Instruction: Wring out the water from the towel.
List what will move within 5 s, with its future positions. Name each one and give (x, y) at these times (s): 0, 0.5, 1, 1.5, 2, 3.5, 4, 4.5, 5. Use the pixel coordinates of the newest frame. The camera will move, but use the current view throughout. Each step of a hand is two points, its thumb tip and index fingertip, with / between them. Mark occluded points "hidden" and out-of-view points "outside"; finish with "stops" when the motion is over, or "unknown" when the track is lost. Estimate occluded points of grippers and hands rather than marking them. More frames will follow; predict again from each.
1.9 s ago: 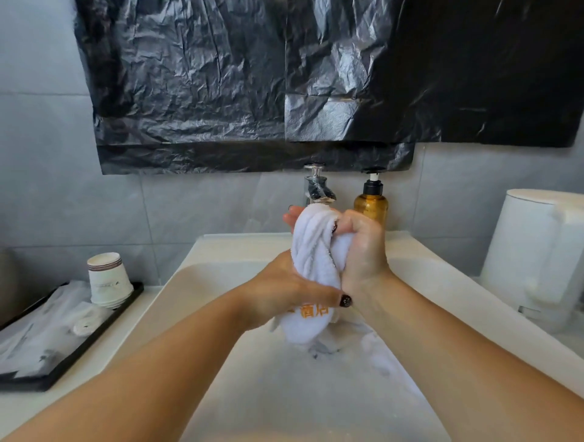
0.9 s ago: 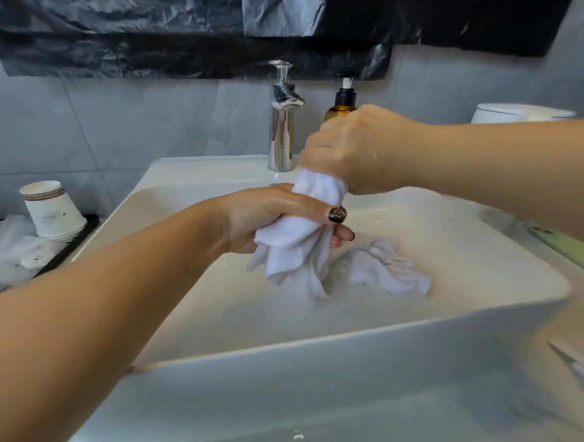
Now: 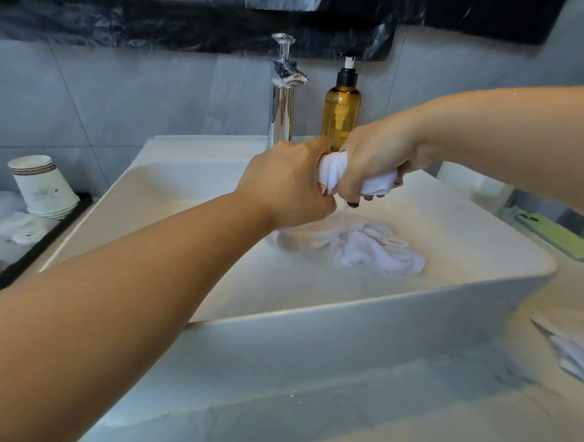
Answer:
white towel with orange lettering: (338, 196) (302, 168) (316, 218) (317, 231) (316, 165) (310, 188) (311, 219) (305, 204) (270, 141)
left hand: (338, 193)/(331, 152) (318, 180)/(324, 174) (339, 201)/(327, 195) (337, 191)/(325, 196) (345, 167)/(334, 152) (354, 185)/(361, 180) (342, 187)/(337, 187) (328, 168)/(325, 167) (284, 86)/(283, 96)
right hand: (351, 209)/(355, 192) (351, 148)/(305, 61) (353, 141)/(337, 140) (348, 178)/(348, 170) (381, 95)/(398, 84) (296, 106)/(267, 77) (268, 132)/(288, 126) (260, 83)/(281, 83) (233, 218)/(235, 197)

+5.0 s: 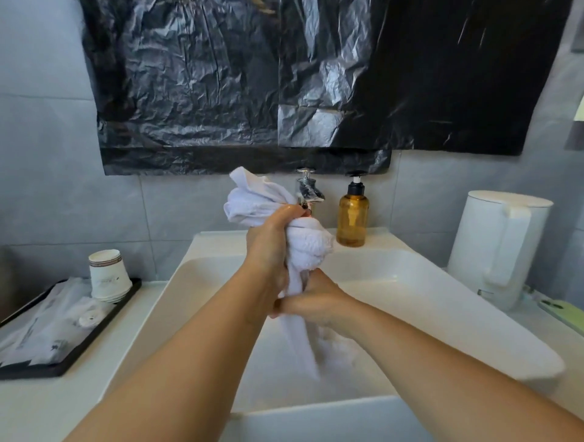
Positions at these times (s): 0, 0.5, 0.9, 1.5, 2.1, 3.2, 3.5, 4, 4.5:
white towel with orange lettering: (297, 246) (304, 253) (272, 228) (318, 245) (329, 270) (343, 273) (318, 246) (278, 216) (291, 228)
left hand: (307, 211)/(307, 215) (312, 225)/(311, 217) (265, 190)/(258, 206) (325, 248)/(333, 233) (351, 292)/(359, 280) (366, 299)/(363, 293) (337, 282)/(333, 261) (308, 238)/(303, 236) (321, 236)/(318, 236)
right hand: (264, 309)/(266, 289) (282, 282)/(277, 283) (290, 314)/(296, 301) (347, 246)/(334, 231) (319, 219)/(307, 248) (322, 234)/(331, 243) (341, 203)/(317, 213) (305, 314)/(318, 324) (340, 216)/(318, 232)

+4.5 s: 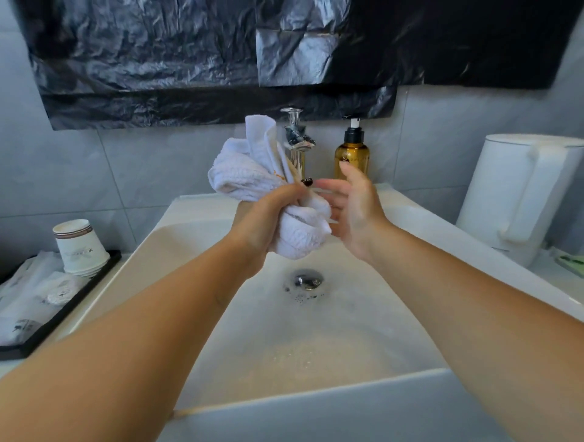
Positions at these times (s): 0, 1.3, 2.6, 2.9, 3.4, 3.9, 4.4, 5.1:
white towel with orange lettering: (272, 182) (322, 230) (333, 219) (333, 220) (285, 188) hidden hidden hidden
left hand: (309, 190)/(306, 191) (357, 259)/(353, 253) (331, 263)/(322, 241) (326, 271)/(310, 234) (286, 211)/(260, 199) unknown
right hand: (333, 167)/(308, 188) (279, 190)/(306, 195) (334, 176)/(339, 189) (338, 179)/(342, 195) (312, 111)/(305, 142) unknown

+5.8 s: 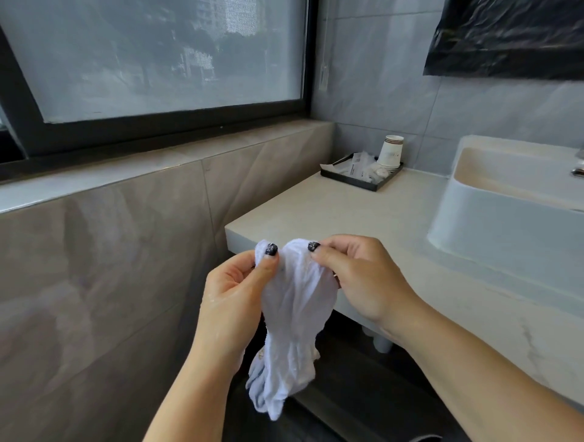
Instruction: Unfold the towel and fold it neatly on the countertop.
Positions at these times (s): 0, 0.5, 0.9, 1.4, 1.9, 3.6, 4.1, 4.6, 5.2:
white towel with orange lettering: (290, 319) (343, 296) (413, 225) (402, 196) (338, 259) (254, 307) (330, 131) outside outside
left hand: (278, 248)/(292, 262) (322, 241)/(359, 245) (369, 164)/(386, 154) outside/(438, 36) (288, 144)/(310, 156) (190, 117)/(198, 118) unknown
right hand: (309, 246)/(322, 270) (335, 204)/(340, 192) (396, 88)/(405, 78) (510, 30)/(463, 132) (375, 168)/(374, 189) (303, 261)/(288, 244) (345, 140)/(341, 132) outside outside

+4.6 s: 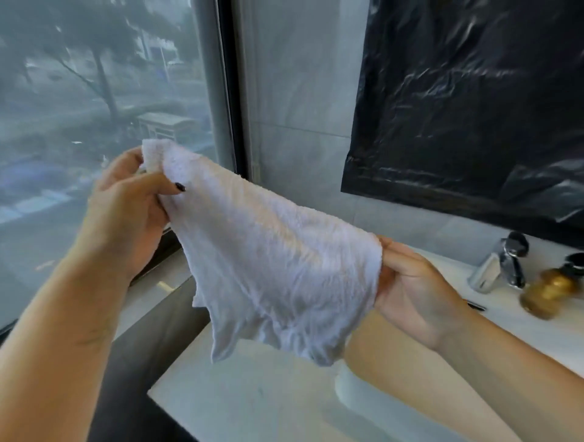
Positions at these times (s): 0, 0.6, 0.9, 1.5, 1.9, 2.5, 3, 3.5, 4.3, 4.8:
white towel with orange lettering: (269, 260) (367, 246) (354, 218) (241, 269) (234, 267) (246, 284) (241, 266) (238, 277) (176, 313) (170, 328)
left hand: (180, 187)/(180, 151) (245, 118)/(239, 129) (214, 84)/(211, 85) (197, 101)/(186, 111) (174, 195)/(174, 195) (185, 212)/(184, 200) (181, 159)/(192, 154) (179, 181)/(172, 198) (202, 244)/(219, 253) (210, 271)/(220, 255)
right hand: (363, 251)/(342, 244) (489, 177)/(498, 147) (537, 128)/(527, 122) (335, 297)/(322, 296) (393, 217)/(383, 202) (399, 261)/(402, 268) (367, 233)/(371, 240) (373, 226)/(382, 247) (220, 266)/(207, 254) (197, 260)/(205, 255)

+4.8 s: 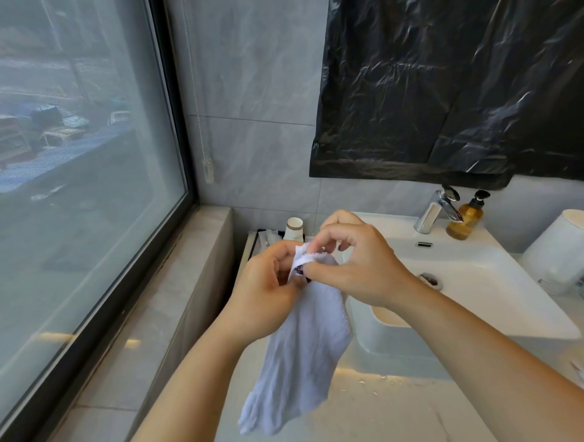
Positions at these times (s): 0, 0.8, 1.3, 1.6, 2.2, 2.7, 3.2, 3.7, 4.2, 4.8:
white towel with orange lettering: (299, 342) (270, 321) (301, 315) (294, 306) (282, 293) (274, 361) (275, 365) (279, 368) (276, 368) (301, 356)
left hand: (299, 275)/(315, 254) (249, 239)/(256, 233) (243, 241)/(248, 238) (246, 227)/(253, 220) (228, 283)/(241, 265) (233, 339)/(236, 324) (255, 383)/(243, 386) (273, 365)/(264, 337) (275, 377)/(270, 348) (375, 320)/(369, 290)
right hand: (303, 265)/(309, 258) (314, 272)/(321, 279) (338, 263)/(337, 231) (332, 240)/(341, 245) (322, 294)/(322, 291) (304, 334)/(302, 330) (299, 372)/(313, 379) (291, 367)/(299, 338) (284, 373)/(299, 349) (384, 331)/(391, 300)

